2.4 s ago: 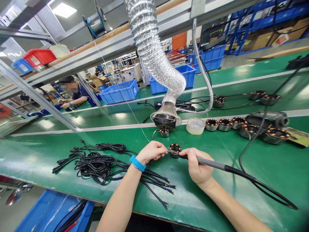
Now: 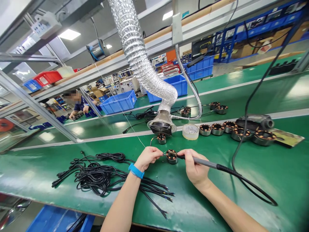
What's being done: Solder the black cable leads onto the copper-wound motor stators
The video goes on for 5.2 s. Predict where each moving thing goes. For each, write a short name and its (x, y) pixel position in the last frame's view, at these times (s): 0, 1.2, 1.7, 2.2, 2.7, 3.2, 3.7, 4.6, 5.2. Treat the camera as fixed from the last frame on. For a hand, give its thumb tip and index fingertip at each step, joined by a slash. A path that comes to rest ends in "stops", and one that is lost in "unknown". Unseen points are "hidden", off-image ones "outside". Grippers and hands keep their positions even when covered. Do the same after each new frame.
gray soldering iron: (199, 161) (174, 162) (175, 161) (176, 160) (186, 155) (186, 156) (181, 160) (178, 162) (175, 157)
copper-wound motor stator: (171, 156) (169, 155) (169, 155) (166, 154) (169, 154) (164, 145) (139, 136) (93, 133) (93, 133)
copper-wound motor stator: (162, 139) (162, 139) (162, 139) (162, 139) hidden hidden hidden (101, 130) (101, 130)
black cable: hidden hidden hidden (152, 170) (133, 166) (118, 163) (137, 164) (129, 153) (102, 127)
thin silver solder wire: (131, 127) (132, 127) (133, 127) (133, 126) (138, 124) (142, 121) hidden hidden hidden
left hand: (165, 153)/(161, 156) (166, 152)/(163, 157) (168, 154)/(166, 159) (162, 146)/(161, 150) unknown
right hand: (186, 151)/(178, 156) (170, 156)/(163, 147) (171, 155)/(164, 146) (171, 151)/(167, 144) (179, 147)/(178, 139) (178, 146)/(177, 139) (174, 151)/(171, 143) (172, 155)/(168, 148) (174, 156)/(167, 151)

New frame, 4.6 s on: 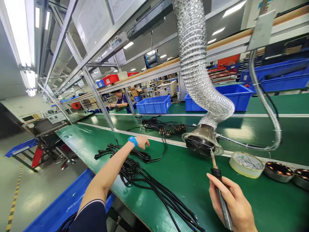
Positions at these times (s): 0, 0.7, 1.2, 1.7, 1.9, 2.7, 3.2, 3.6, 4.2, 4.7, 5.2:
gray soldering iron: (222, 198) (217, 189) (215, 190) (213, 191) (213, 192) (217, 199) (213, 197) stops
black cable: (157, 159) (139, 126) (129, 124) (129, 124) (129, 124) hidden hidden hidden hidden hidden hidden
thin silver solder wire: hidden hidden hidden (127, 139) (127, 134) (148, 139) (152, 143) (152, 141) (154, 139) (162, 138) (169, 140)
left hand: (144, 149)/(149, 146) (139, 114)/(139, 113) unknown

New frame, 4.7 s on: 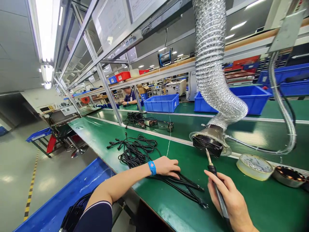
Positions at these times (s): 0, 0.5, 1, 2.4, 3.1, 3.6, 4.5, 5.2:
gray soldering iron: (218, 192) (218, 192) (221, 188) (234, 196) (233, 191) (238, 197) (300, 183) (280, 219)
copper-wound motor stator: (289, 176) (289, 176) (289, 176) (289, 176) (289, 176) (289, 176) (289, 178) (256, 201)
black cable: hidden (162, 160) (162, 159) (168, 165) (173, 164) (162, 156) (164, 156) (159, 163)
thin silver solder wire: (170, 135) (177, 138) (175, 135) (154, 132) (164, 130) (176, 133) (176, 133) (182, 139)
left hand: (180, 180)/(178, 171) (195, 190)/(194, 185) (197, 175)/(195, 167) (147, 162)/(147, 164) (165, 161)/(164, 158) (192, 173)/(187, 172) (197, 164)/(195, 167) (198, 192)/(196, 190)
right hand: (212, 180)/(205, 171) (211, 181)/(205, 171) (216, 178)/(211, 168) (227, 181)/(224, 172) (229, 183)/(223, 173) (233, 184)/(229, 172) (292, 181)/(287, 167) (256, 204)/(254, 192)

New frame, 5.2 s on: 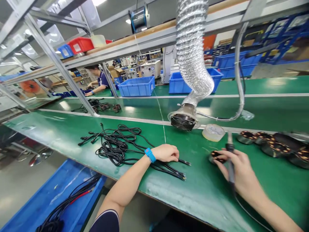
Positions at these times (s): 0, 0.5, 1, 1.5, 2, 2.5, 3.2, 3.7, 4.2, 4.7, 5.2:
gray soldering iron: (231, 164) (208, 161) (205, 161) (204, 161) (206, 160) (210, 160) (204, 153) (200, 153) (197, 154) (202, 154) (215, 158)
copper-wound motor stator: (217, 157) (195, 157) (195, 155) (194, 155) (196, 152) (197, 153) (192, 152) stops
black cable: (142, 147) (142, 149) (152, 143) (153, 142) (153, 143) (151, 143) (149, 143) (150, 142) (150, 143) (148, 143) (147, 143)
thin silver solder wire: (162, 119) (154, 118) (160, 115) (162, 115) (159, 119) (168, 118) (159, 115) (158, 115) (161, 115) (156, 116) (155, 117)
left hand: (177, 162)/(175, 161) (187, 148)/(182, 152) (188, 147)/(185, 151) (187, 143)/(186, 149) (191, 149)/(189, 156) (185, 160)/(181, 161) (188, 152)/(185, 153) (185, 147)/(183, 150) (188, 153)/(183, 156) (181, 147)/(178, 150) (179, 147)/(178, 149)
right hand: (217, 159)/(216, 151) (194, 161)/(196, 150) (194, 160)/(195, 151) (194, 159)/(194, 151) (195, 157)/(196, 149) (197, 156)/(200, 148) (190, 148)/(194, 143) (188, 148)/(192, 143) (188, 149)/(187, 144) (194, 146)/(192, 139) (201, 149)/(193, 149)

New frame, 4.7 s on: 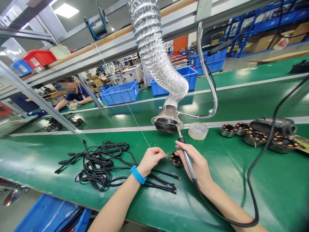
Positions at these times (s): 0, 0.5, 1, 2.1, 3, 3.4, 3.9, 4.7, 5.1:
gray soldering iron: (188, 160) (201, 162) (202, 161) (201, 164) (202, 165) (199, 163) (179, 160) (177, 164) (177, 164)
right hand: (179, 152)/(175, 144) (185, 154)/(179, 156) (187, 152)/(180, 154) (185, 155)/(178, 156) (187, 155)/(180, 155) (184, 153)/(177, 152) (172, 154)/(165, 144) (173, 159)/(164, 149) (172, 158)/(164, 149)

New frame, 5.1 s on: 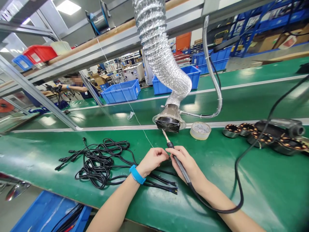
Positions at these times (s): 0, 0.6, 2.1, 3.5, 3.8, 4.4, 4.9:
gray soldering iron: (179, 164) (207, 169) (182, 162) (197, 163) (210, 175) (214, 171) (213, 170)
right hand: (174, 157)/(165, 149) (189, 159)/(184, 162) (175, 156)/(168, 145) (184, 152)/(182, 146) (193, 162)/(187, 165) (194, 159)/(188, 162) (194, 159)/(188, 161)

